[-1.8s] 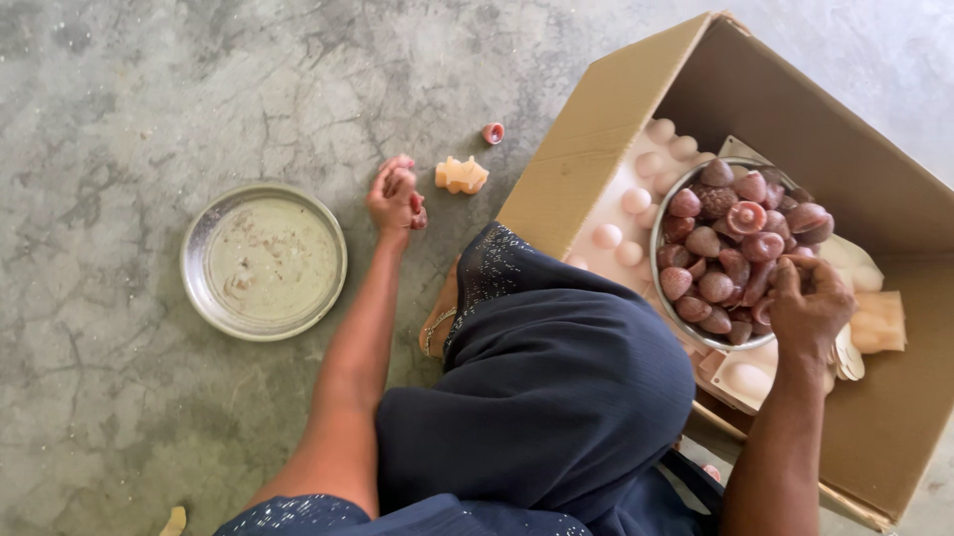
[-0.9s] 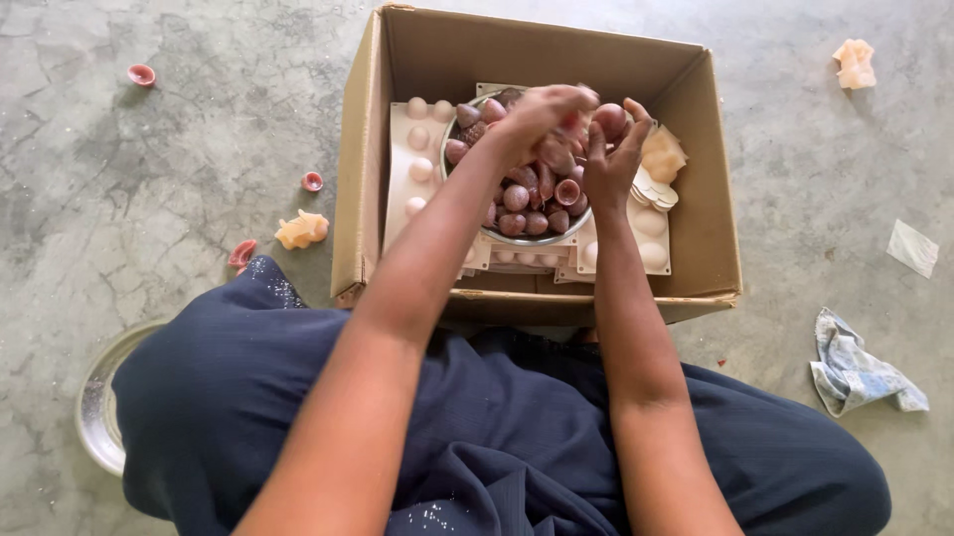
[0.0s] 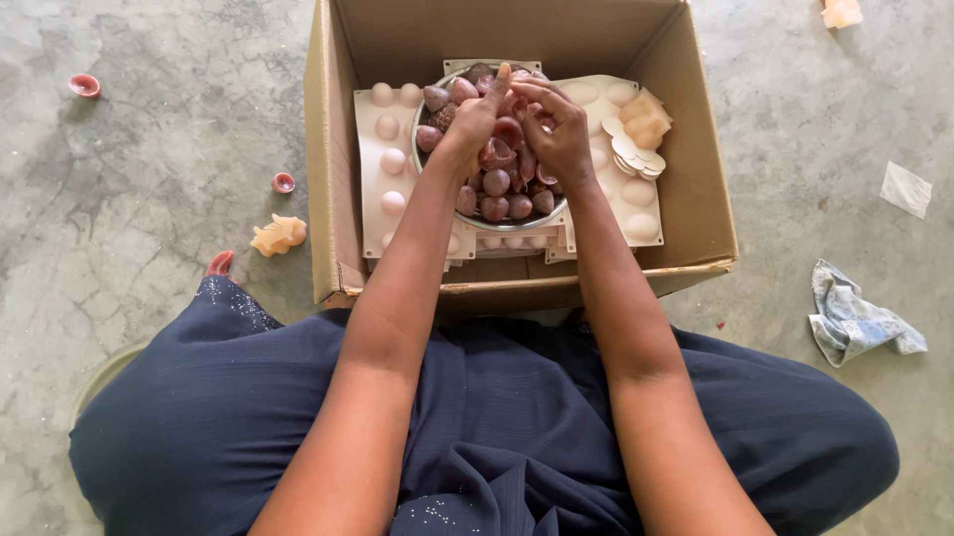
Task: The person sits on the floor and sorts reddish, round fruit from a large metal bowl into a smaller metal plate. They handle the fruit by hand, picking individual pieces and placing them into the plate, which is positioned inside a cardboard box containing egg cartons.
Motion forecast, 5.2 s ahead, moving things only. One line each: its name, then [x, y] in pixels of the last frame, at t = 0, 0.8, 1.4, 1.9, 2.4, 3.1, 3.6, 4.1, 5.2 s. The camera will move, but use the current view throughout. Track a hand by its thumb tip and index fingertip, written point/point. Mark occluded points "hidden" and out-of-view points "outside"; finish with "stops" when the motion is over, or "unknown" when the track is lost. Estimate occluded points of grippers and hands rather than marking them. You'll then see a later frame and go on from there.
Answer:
elongated red piece: [221, 264] [221, 264] [221, 264] [221, 264] [221, 264] [221, 264] [221, 264] [221, 264] [254, 287]
round reddish fruit piece: hidden hidden hidden hidden hidden hidden hidden [260, 326] [261, 299]
handful of reddish fruit pieces: [501, 137] [484, 98] [500, 109] [497, 114] [452, 101] [479, 113] [477, 123] [474, 132] [474, 132]
left hand: [506, 71]/[522, 114] [488, 48]/[498, 45] [484, 49]/[503, 63] [509, 88]/[509, 74] [420, 35]/[445, 60] [471, 47]/[469, 49] [462, 5]/outside unknown
right hand: [521, 112]/[515, 79] [559, 113]/[574, 117] [527, 98]/[529, 70] [528, 97]/[524, 74] [530, 99]/[533, 94] [493, 134]/[503, 99] [452, 168]/[450, 148] [564, 141]/[563, 137] [546, 143]/[550, 141]

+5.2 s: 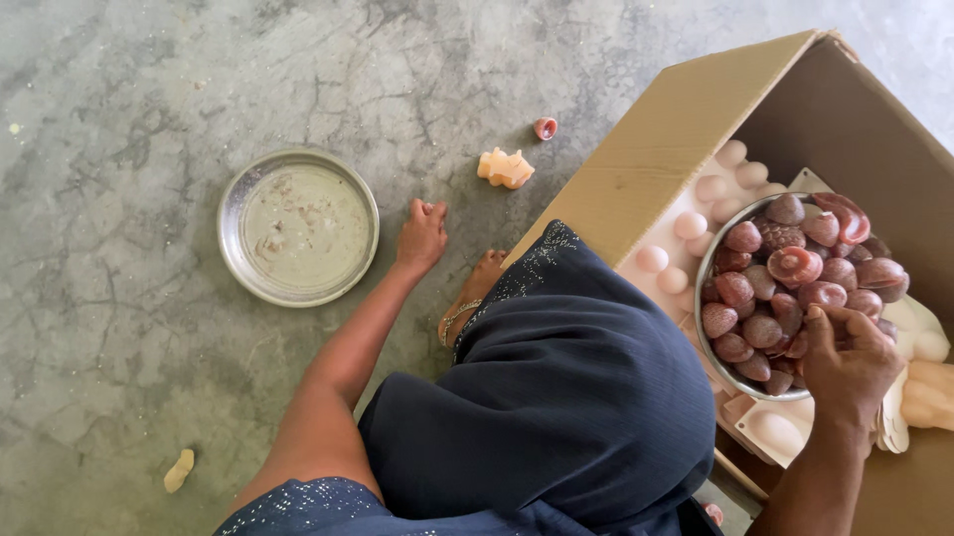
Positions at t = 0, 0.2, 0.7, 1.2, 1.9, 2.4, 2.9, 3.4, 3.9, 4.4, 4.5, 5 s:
small red cup-shaped piece: [546, 130] [546, 130] [546, 130] [534, 135] [909, 299] hidden hidden hidden hidden hidden hidden hidden
elongated red piece: [427, 188] [427, 192] hidden hidden hidden [741, 211] [768, 216] [773, 205] [817, 254] [869, 312] [876, 328] [837, 291]
left hand: [443, 227]/[441, 211] [435, 186]/[426, 176] [521, 113]/[516, 92] [531, 131]/[532, 126] [902, 295]/[917, 289] [775, 172]/[764, 160] [790, 177]/[779, 169] [793, 170]/[786, 159] [901, 268]/[876, 294] [878, 267]/[834, 292] [877, 266]/[834, 288] [843, 267]/[854, 239]
right hand: [817, 316]/[822, 316] [815, 318]/[819, 318] [809, 316]/[812, 318] [811, 304]/[821, 304] [912, 342]/[901, 298] [760, 316]/[769, 303] [812, 258]/[817, 253] [849, 222]/[876, 222] [862, 316]/[934, 288] [881, 323]/[885, 314] [896, 333]/[894, 325] [793, 312]/[811, 312]

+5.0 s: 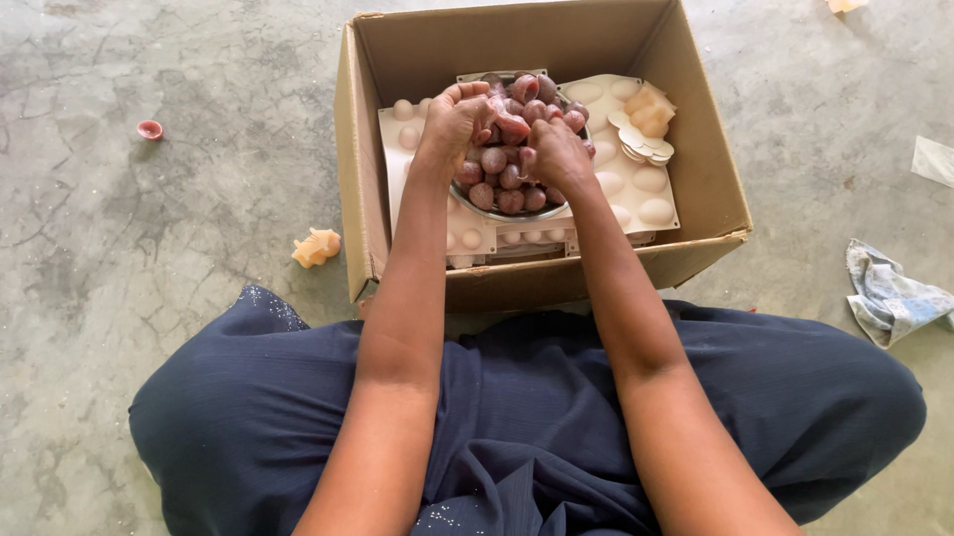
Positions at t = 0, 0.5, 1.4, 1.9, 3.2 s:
metal bowl heaped with reddish fruit: [514, 147] [514, 147] [514, 147] [514, 147] [383, 187]
elongated red piece: [508, 121] [506, 120] [503, 120] [503, 120] [339, 152]
left hand: [490, 108]/[485, 89] [513, 111]/[497, 98] [501, 147]/[487, 129] [444, 103]/[437, 127] [270, 130]/[308, 133]
right hand: [525, 153]/[535, 143] [511, 137]/[502, 103] [524, 148]/[538, 131] [589, 116]/[597, 122] [481, 97]/[466, 103]

